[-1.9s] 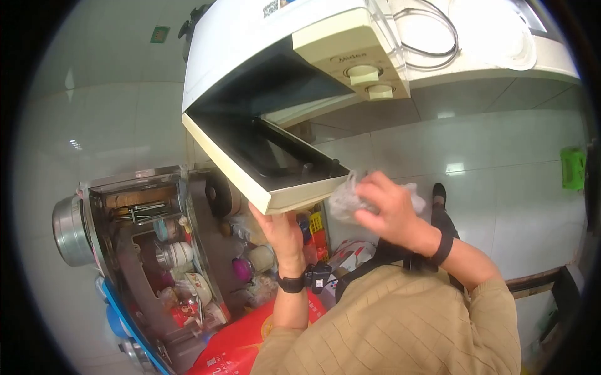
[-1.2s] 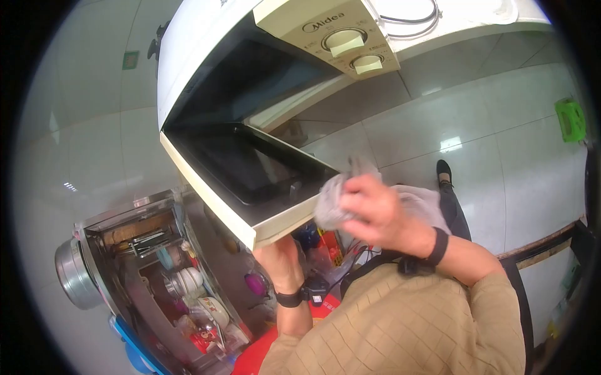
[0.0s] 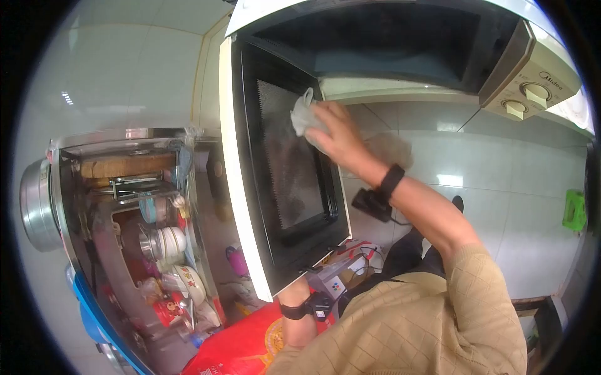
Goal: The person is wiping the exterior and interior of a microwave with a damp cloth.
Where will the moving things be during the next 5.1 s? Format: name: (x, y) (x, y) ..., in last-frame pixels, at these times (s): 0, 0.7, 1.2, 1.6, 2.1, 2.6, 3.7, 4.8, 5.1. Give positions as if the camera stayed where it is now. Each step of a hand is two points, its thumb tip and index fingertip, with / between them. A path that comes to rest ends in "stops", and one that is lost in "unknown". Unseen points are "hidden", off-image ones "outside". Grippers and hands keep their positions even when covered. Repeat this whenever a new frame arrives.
grey cleaning cloth: (306, 114) (327, 147) (342, 153) (400, 53) (392, 49) (357, 71) (409, 62) (382, 48) (368, 59)
cream-framed microwave door: (286, 159) (283, 157) (269, 150) (285, 151) stops
left hand: (255, 257)/(265, 238) (249, 254)/(260, 236) (214, 231)/(224, 214) (317, 228)/(322, 230) (439, 72)/(415, 43) (376, 55)/(368, 49) (439, 46)/(433, 39) (335, 28)/(321, 28) (356, 45)/(338, 40)
right hand: (312, 145)/(306, 122) (331, 188)/(321, 166) (349, 161)/(348, 139) (400, 70)/(406, 42) (434, 36)/(425, 32) (425, 42)/(426, 35) (439, 36)/(447, 27) (429, 43)/(444, 30) (429, 92)/(433, 57)

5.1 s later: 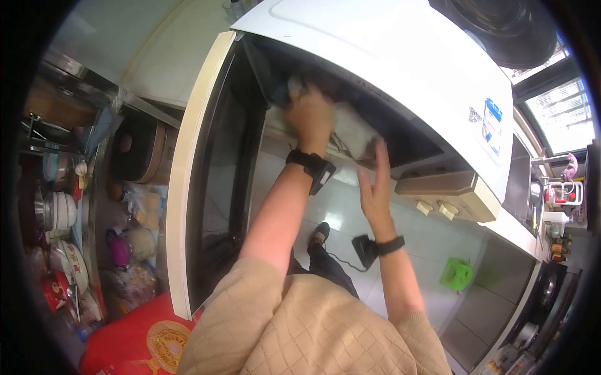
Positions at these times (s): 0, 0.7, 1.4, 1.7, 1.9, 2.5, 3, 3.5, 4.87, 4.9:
grey cleaning cloth: (324, 112) (338, 122) (327, 116) (301, 101) (349, 126) (352, 129) (325, 117) (268, 78) (314, 20) (300, 16)
cream-framed microwave door: (218, 171) (218, 171) (218, 171) (218, 171) (218, 171) (218, 171) (218, 171) (179, 154) (175, 147) (177, 146)
left hand: (322, 96)/(310, 82) (345, 128)/(348, 114) (332, 118)/(329, 104) (307, 108)/(303, 94) (353, 138)/(351, 121) (346, 146)/(353, 128) (321, 106)/(319, 82) (223, 100)/(200, 69) (212, 93)/(193, 68) (212, 93)/(192, 68)
right hand: (362, 168)/(381, 142) (344, 167)/(350, 131) (346, 141)/(353, 120) (326, 126)/(333, 106) (367, 151)/(372, 133) (366, 156)/(371, 139) (336, 125)/(343, 93) (267, 75)/(286, 60) (317, 70)/(329, 36) (301, 64)/(312, 29)

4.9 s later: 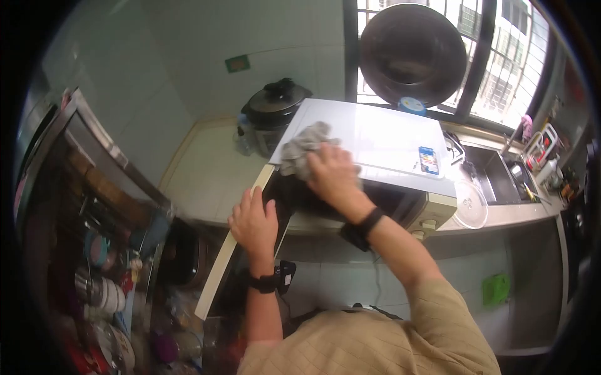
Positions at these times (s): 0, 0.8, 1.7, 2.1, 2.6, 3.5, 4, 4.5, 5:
grey cleaning cloth: (307, 151) (320, 153) (396, 146) (405, 148) (419, 123) (425, 146) (448, 175) (440, 160) (439, 166)
cream-framed microwave door: (242, 242) (249, 243) (264, 241) stops
left hand: (271, 202)/(257, 188) (277, 199)/(263, 185) (401, 179)/(407, 150) (398, 188)/(409, 164) (438, 157)/(423, 130) (429, 177)/(425, 164) (441, 197)/(436, 194) (431, 179)/(435, 165) (437, 205)/(444, 197)
right hand: (314, 178)/(315, 157) (333, 175)/(333, 162) (417, 179)/(410, 154) (432, 181)/(420, 163) (438, 170)/(442, 149) (435, 159)/(432, 142) (461, 181)/(456, 168) (450, 181)/(453, 165) (457, 179)/(456, 166)

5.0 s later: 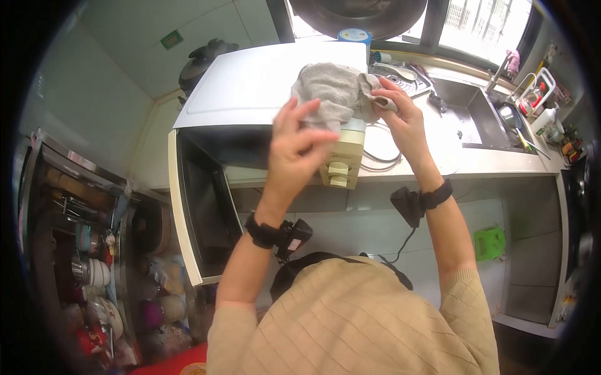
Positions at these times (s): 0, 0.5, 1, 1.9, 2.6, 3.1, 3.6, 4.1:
grey cleaning cloth: (333, 94) (335, 95) (333, 103) (338, 104) (357, 113) (395, 202) (308, 200) (332, 202)
left hand: (330, 146)/(335, 134) (333, 159)/(341, 139) (339, 151)/(338, 124) (342, 151)/(339, 129) (322, 106)/(316, 95) (344, 179)/(345, 177) (274, 186)/(279, 185) (298, 182)/(304, 176)
right hand: (376, 109)/(372, 92) (376, 116)/(363, 104) (363, 136)/(360, 110) (365, 148)/(377, 117) (441, 129)/(444, 107) (447, 164)/(449, 154) (339, 145)/(326, 125) (391, 163)/(395, 153)

